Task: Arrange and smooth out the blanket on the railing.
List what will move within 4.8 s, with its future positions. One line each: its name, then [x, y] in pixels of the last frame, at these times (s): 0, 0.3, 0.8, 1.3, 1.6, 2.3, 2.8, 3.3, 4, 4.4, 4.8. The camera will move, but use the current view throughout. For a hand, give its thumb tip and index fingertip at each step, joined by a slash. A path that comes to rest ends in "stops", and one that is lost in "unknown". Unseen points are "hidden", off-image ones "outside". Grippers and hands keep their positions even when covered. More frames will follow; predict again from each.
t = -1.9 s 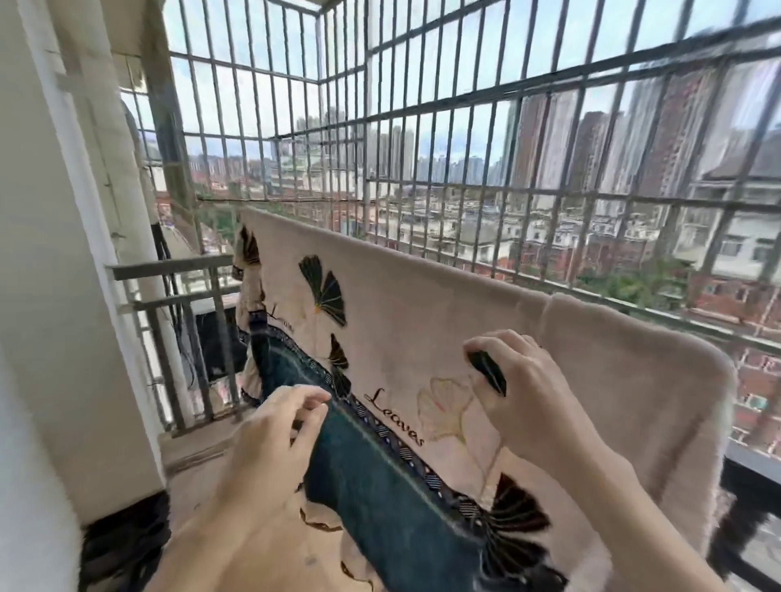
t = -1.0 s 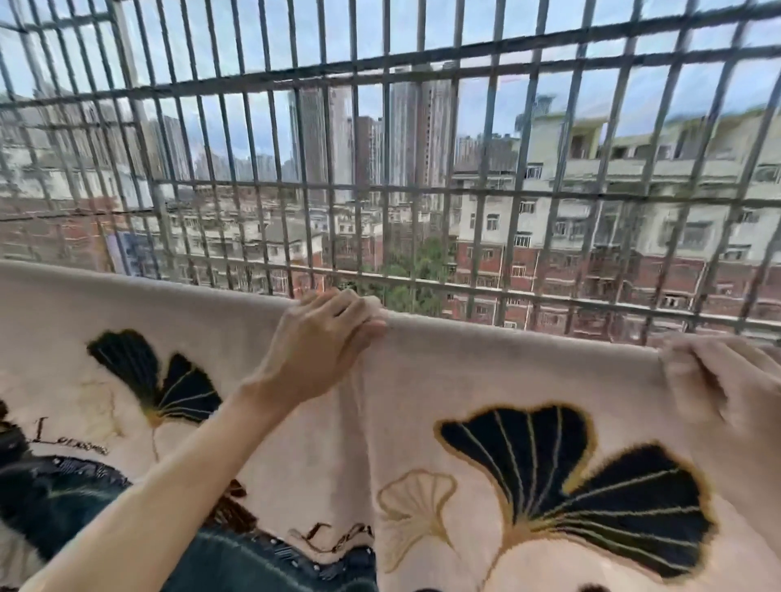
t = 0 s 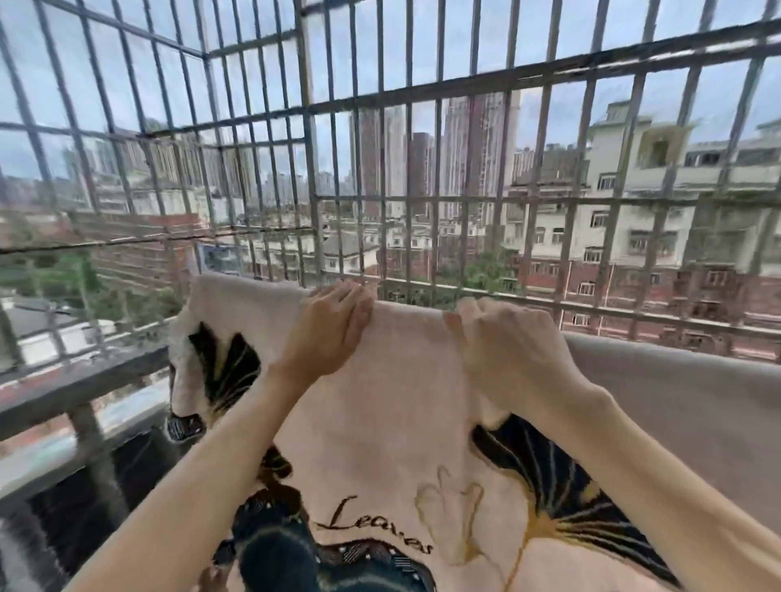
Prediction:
pink and teal ginkgo-leaf blanket: [451, 470] [363, 419] [290, 378] [266, 379] [259, 379] [245, 384] [227, 393] [271, 438] outside stops
left hand: [365, 292]/[363, 306] [282, 275]/[286, 294] [238, 283]/[245, 276] [239, 283]/[237, 280] [239, 273]/[236, 278] [183, 315]/[187, 303] [121, 274]/[127, 277] [190, 359]/[189, 377] [346, 476]/[364, 453] outside unknown
right hand: [458, 316]/[462, 323] [321, 297]/[327, 294] [267, 285]/[271, 304] [258, 285]/[268, 283] [231, 289]/[250, 287] [185, 276]/[203, 278] [172, 277]/[192, 276] [214, 303]/[204, 281] [438, 506]/[449, 454] unknown

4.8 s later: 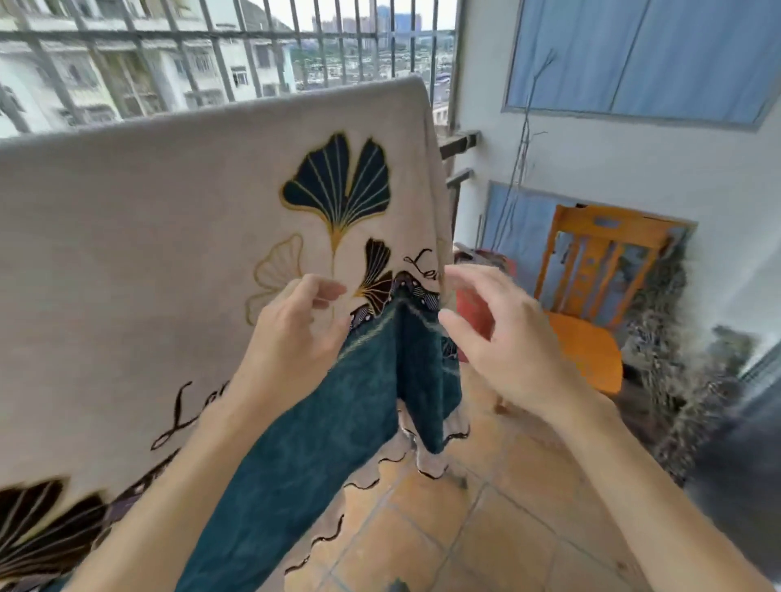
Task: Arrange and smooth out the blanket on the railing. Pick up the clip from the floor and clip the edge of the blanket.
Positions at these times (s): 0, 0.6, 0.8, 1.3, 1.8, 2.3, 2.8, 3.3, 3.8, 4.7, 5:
small dark clothes clip: hidden hidden hidden hidden hidden [424, 356] [424, 356] [418, 367] [450, 368] [494, 231] [496, 206]
small dark clothes clip: hidden hidden hidden hidden hidden [430, 355] [430, 355] [420, 385] [442, 367] [484, 241] [490, 219]
left hand: [344, 314]/[342, 289] [477, 264]/[478, 249] [512, 259]/[513, 246] [528, 239]/[526, 231] [478, 249]/[476, 244] [464, 312]/[460, 311] [441, 375]/[441, 376] [418, 399]/[413, 399] [443, 386]/[444, 392] [475, 272]/[474, 268] [483, 223]/[483, 227]
right hand: [443, 311]/[444, 265] [568, 257]/[570, 235] [605, 258]/[607, 242] [595, 234]/[589, 230] [514, 254]/[508, 256] [472, 311]/[468, 313] [446, 363]/[444, 366] [423, 372]/[421, 373] [456, 379]/[457, 378] [492, 251]/[485, 244] [493, 215]/[484, 217]

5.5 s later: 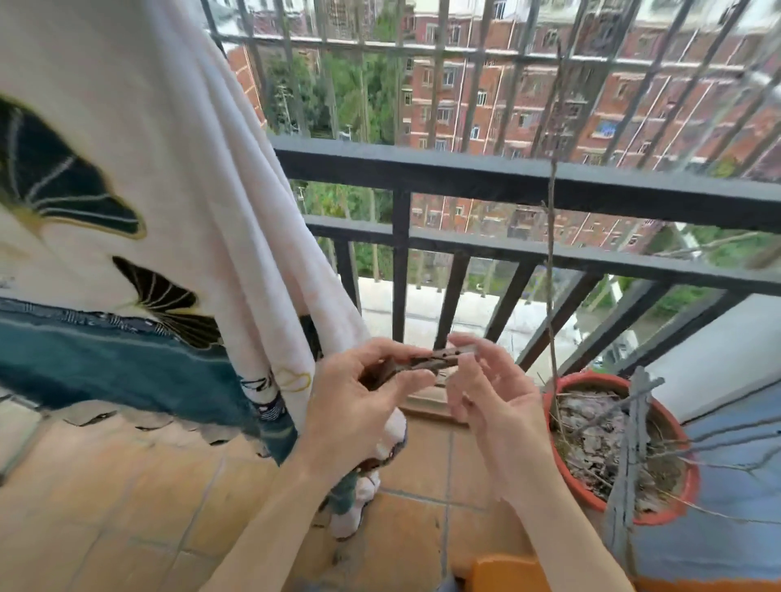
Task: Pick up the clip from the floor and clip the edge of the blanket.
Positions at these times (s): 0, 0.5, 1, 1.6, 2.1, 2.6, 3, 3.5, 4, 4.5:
small dark clothes clip: [437, 359] [195, 284] [88, 146] [203, 66] [237, 62] [239, 63] [233, 80] [228, 65] stops
small dark clothes clip: [381, 372] [25, 295] outside [22, 88] [59, 100] [146, 112] [153, 110] [139, 122] outside outside
left hand: [435, 374]/[432, 354] [156, 292]/[152, 275] outside/[3, 111] [68, 54]/[94, 46] [119, 55]/[147, 95] [207, 88]/[196, 105] [212, 87]/[203, 97] [192, 98]/[197, 103] [15, 147]/outside outside
right hand: [465, 360]/[445, 343] [169, 289]/[207, 264] outside/[8, 128] [150, 82]/[125, 41] [204, 28]/[209, 17] [209, 15]/[222, 34] [203, 22]/[216, 40] [182, 14]/[210, 2] outside outside

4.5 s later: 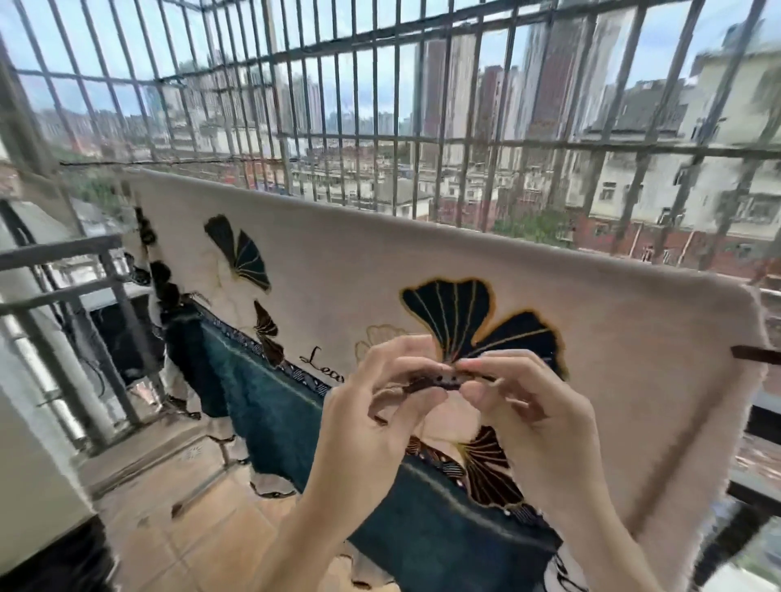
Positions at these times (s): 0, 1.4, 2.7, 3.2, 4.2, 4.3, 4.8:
small dark clothes clip: [437, 380] [80, 293] [61, 230] [84, 213] [127, 187] [134, 189] [135, 182]
left hand: [443, 391]/[432, 341] [24, 326]/[39, 327] [19, 243]/[30, 244] [80, 220]/[83, 215] [123, 184]/[122, 180] [130, 186]/[129, 182] [135, 179]/[131, 175]
right hand: [467, 388]/[463, 372] [91, 279]/[84, 277] [65, 223]/[66, 222] [87, 206]/[87, 204] [108, 184]/[110, 176] [105, 182]/[108, 176] [107, 186]/[112, 182]

